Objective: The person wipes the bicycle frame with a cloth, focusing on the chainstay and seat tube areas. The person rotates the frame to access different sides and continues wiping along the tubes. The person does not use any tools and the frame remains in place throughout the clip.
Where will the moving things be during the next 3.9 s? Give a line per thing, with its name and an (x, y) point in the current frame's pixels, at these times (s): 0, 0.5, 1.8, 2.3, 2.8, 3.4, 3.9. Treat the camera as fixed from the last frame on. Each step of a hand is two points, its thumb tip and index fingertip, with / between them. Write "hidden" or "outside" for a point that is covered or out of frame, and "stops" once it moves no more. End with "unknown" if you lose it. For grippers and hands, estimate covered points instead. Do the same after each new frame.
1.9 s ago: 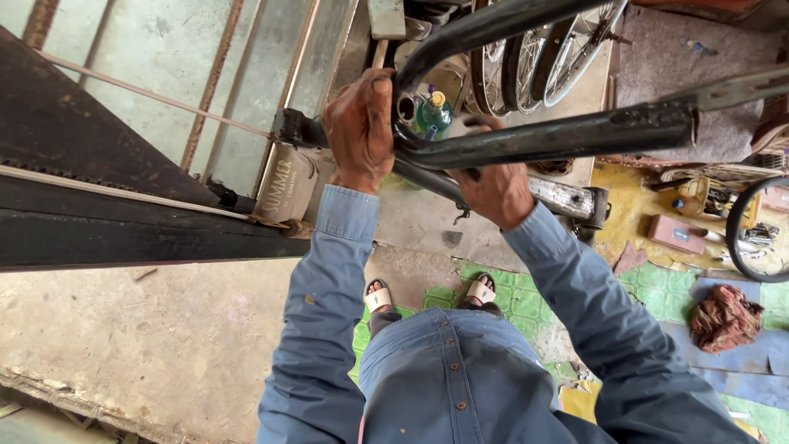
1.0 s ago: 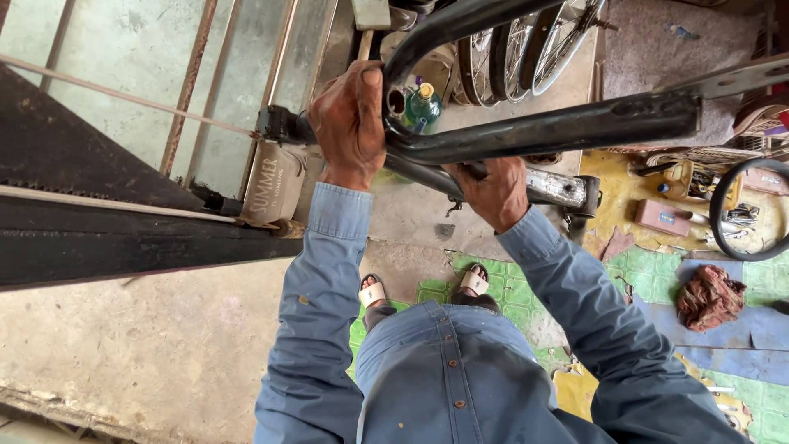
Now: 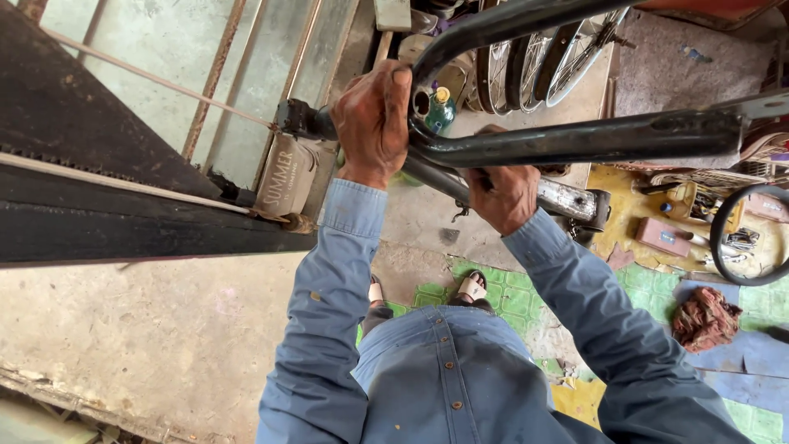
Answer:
small dark grey cloth: (483, 179) (472, 173) (504, 180) (496, 176) (489, 173) hidden hidden
left hand: (398, 73)/(406, 87) (398, 74)/(406, 88) (399, 74)/(408, 82) (398, 73)/(409, 74) stops
right hand: (454, 152)/(453, 146) (458, 153)/(459, 150) (479, 170)/(492, 161) (470, 170)/(483, 159) (465, 167)/(476, 155) (471, 151)/(478, 149) (454, 141)/(461, 135)

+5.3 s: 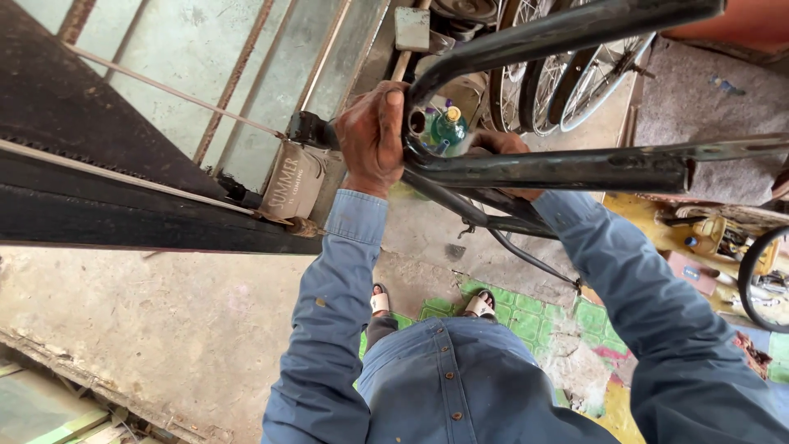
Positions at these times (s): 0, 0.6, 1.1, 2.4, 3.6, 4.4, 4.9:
small dark grey cloth: hidden hidden (489, 186) (458, 187) (458, 187) hidden hidden
left hand: (389, 90)/(408, 92) (390, 91)/(404, 90) (391, 92)/(404, 103) (392, 92)/(400, 111) stops
right hand: (457, 158)/(461, 159) (461, 155)/(462, 153) (464, 184)/(471, 167) (432, 172)/(435, 158) (436, 172)/(439, 157) (406, 154)/(415, 147) (411, 159)/(416, 152)

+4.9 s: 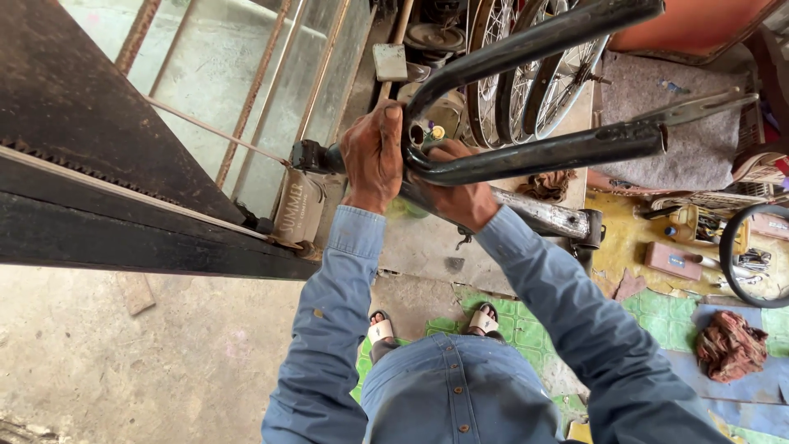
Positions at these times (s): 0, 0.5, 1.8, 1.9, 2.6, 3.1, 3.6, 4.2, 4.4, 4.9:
small dark grey cloth: hidden hidden hidden hidden hidden hidden hidden (562, 212) (526, 209) (503, 207)
left hand: (392, 111)/(400, 125) (395, 109)/(402, 121) (394, 111)/(402, 115) (393, 110)/(403, 115) (395, 111)/(403, 111) (391, 131)/(393, 105) (480, 214)/(453, 175) (486, 211)/(459, 169) (486, 210)/(459, 170) (479, 206)/(457, 166)
right hand: (412, 172)/(416, 165) (409, 173)/(416, 166) (405, 166)/(419, 161) (406, 167)/(421, 161) (459, 176)/(456, 166) (567, 159)/(570, 149) (589, 138)/(571, 141) (562, 197)/(562, 189) (513, 204)/(524, 201) (491, 197)/(510, 200)

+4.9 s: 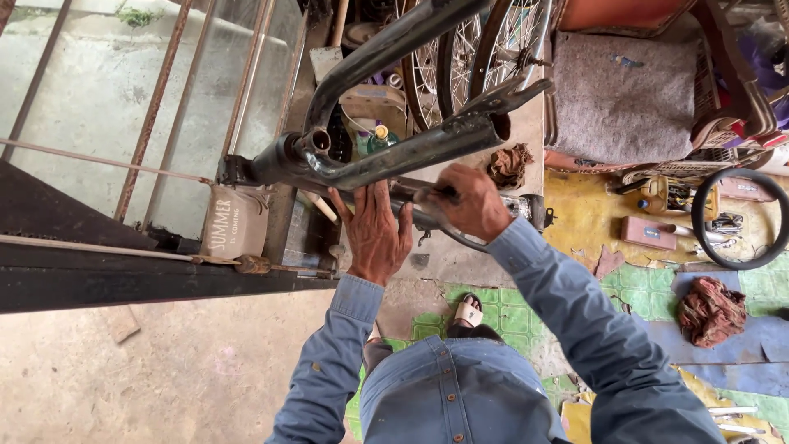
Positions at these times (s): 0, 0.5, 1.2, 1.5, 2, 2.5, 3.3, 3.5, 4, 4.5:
small dark grey cloth: (434, 202) (414, 204) (413, 197) (413, 194) (412, 193) (413, 194) (408, 197) (405, 186) hidden hidden
left hand: (408, 203)/(380, 167) (401, 201)/(380, 164) (399, 199)/(387, 162) (399, 200)/(387, 164) (399, 201)/(386, 168) (403, 198)/(385, 172) (406, 196)/(390, 168) (408, 191)/(386, 158) (363, 231)/(348, 206) (375, 246)/(362, 217)
right hand: (420, 193)/(441, 194) (410, 195)/(406, 171) (405, 193)/(408, 179) (406, 193)/(410, 179) (405, 190)/(407, 179) (409, 184)/(409, 179) (413, 183)/(410, 177) (423, 177)/(421, 178) (454, 112)/(456, 107) (481, 151)/(492, 139)

